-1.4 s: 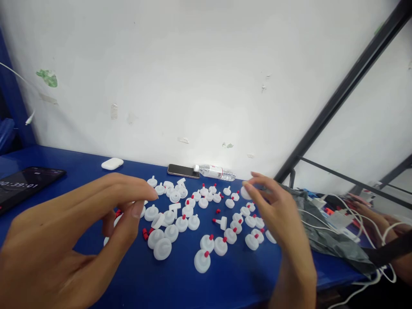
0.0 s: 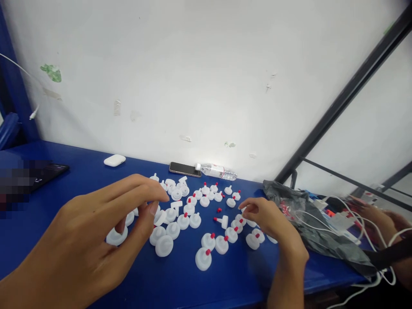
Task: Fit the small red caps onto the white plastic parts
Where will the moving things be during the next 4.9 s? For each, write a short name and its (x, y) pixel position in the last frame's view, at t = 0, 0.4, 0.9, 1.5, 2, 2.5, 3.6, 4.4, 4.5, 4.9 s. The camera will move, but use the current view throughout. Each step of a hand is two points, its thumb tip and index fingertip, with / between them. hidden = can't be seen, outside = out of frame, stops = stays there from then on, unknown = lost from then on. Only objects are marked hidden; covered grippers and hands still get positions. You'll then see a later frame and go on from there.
white plastic nozzle lid: hidden hidden (185, 215) (169, 203) (169, 202) (172, 203) (176, 208) stops
small red cap: (219, 210) (219, 210) hidden hidden (216, 213) hidden (200, 203) (198, 209) (199, 209) (194, 204)
left hand: (151, 203)/(167, 202) (162, 209)/(175, 199) (176, 224)/(189, 200) (169, 219)/(169, 196) (168, 216)/(170, 192) (173, 215)/(172, 191) (174, 214)/(179, 198) (173, 215)/(179, 202) (173, 215)/(178, 203) (173, 214)/(182, 198)
right hand: (246, 214)/(239, 211) (243, 195)/(241, 193) (206, 215)/(204, 213) (215, 208)/(210, 200) (221, 218)/(211, 212) (217, 209)/(207, 207) (203, 203)/(202, 200) (202, 209)/(200, 207) (203, 210)/(200, 208) (195, 208)/(190, 207)

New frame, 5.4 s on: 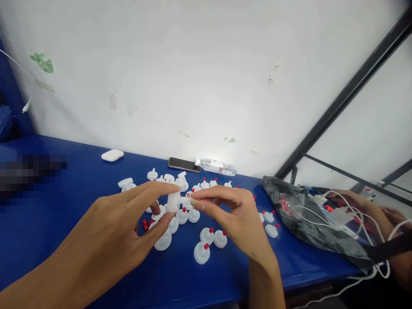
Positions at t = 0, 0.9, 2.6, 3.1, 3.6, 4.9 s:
white plastic nozzle lid: (175, 202) (196, 221) (241, 200) (242, 201) (242, 201) hidden
small red cap: (191, 201) (200, 237) hidden hidden hidden hidden
left hand: (172, 209)/(177, 189) (173, 219)/(198, 212) unknown
right hand: (192, 204)/(187, 200) (184, 263)/(179, 206) (248, 198)/(243, 197) (250, 194)/(245, 192) (248, 197)/(244, 193) (194, 202)/(197, 191)

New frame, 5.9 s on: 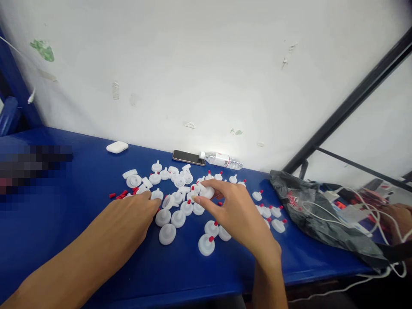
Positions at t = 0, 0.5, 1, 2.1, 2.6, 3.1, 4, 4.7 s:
white plastic nozzle lid: (206, 191) (204, 192) (202, 195) (196, 202) (192, 205) (193, 205) (193, 201) (203, 199)
right hand: (195, 195)/(198, 185) (194, 196)/(198, 186) (189, 199)/(194, 188) (186, 208)/(188, 195) (183, 213)/(184, 200) (183, 210)/(180, 206) (182, 211)/(181, 192) (201, 186)/(193, 203)

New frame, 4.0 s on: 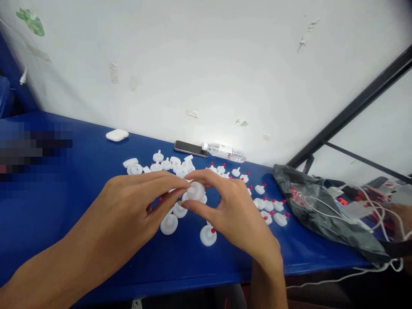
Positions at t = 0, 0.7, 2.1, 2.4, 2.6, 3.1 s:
white plastic nozzle lid: (196, 191) (207, 190) (208, 196) (205, 196) (205, 196) (204, 180)
small red cap: hidden (200, 203) (202, 219) (200, 219) (199, 218) (183, 182)
left hand: (181, 187)/(190, 187) (202, 203)/(199, 172) (192, 213)/(213, 173) (180, 212)/(209, 176) (183, 208)/(212, 173) (171, 183)/(187, 175)
right hand: (184, 202)/(183, 183) (206, 176)/(196, 194) (211, 176)/(203, 209) (209, 176)/(204, 214) (208, 175)/(204, 210) (186, 178)/(190, 179)

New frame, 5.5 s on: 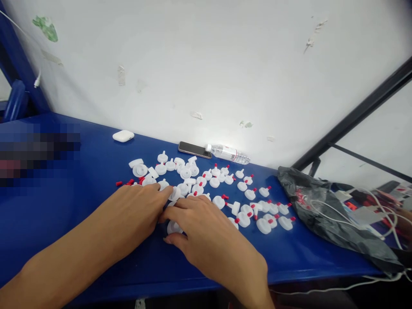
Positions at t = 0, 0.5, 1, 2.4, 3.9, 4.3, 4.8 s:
white plastic nozzle lid: (174, 227) (175, 226) (181, 214) (175, 216) (174, 219) stops
left hand: (153, 203)/(161, 207) (155, 198)/(158, 204) (160, 198)/(169, 200) (154, 209)/(166, 209) (157, 209)/(165, 213) (158, 207)/(165, 213) (155, 208)/(165, 216)
right hand: (170, 235)/(164, 227) (177, 228)/(167, 229) (178, 216)/(167, 217) (173, 221)/(169, 221) (172, 223)/(171, 222) (171, 226)/(171, 226) (172, 226)/(171, 226)

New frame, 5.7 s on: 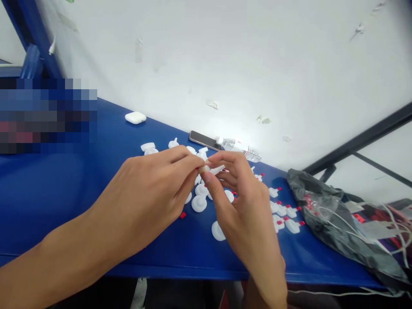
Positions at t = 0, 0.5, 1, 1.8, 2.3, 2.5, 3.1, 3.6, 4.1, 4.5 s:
white plastic nozzle lid: (207, 171) (206, 168) (208, 169) (214, 175) (211, 173) (211, 174) (218, 173) (223, 180) (231, 175) (226, 174)
left hand: (194, 171)/(203, 170) (200, 167)/(213, 159) (193, 166)/(209, 164) (204, 165)/(217, 171) (202, 172)/(216, 180) (196, 173)/(216, 181) (201, 163)/(204, 161) (210, 165)/(218, 164) (215, 162)/(214, 162) (208, 167)/(215, 173)
right hand: (207, 172)/(208, 164) (205, 171)/(210, 165) (205, 174)/(211, 165) (223, 169)/(218, 151) (222, 171)/(214, 155) (221, 170)/(211, 156) (220, 172)/(215, 152) (231, 171)/(223, 170) (237, 167)/(234, 163) (233, 166)/(224, 162)

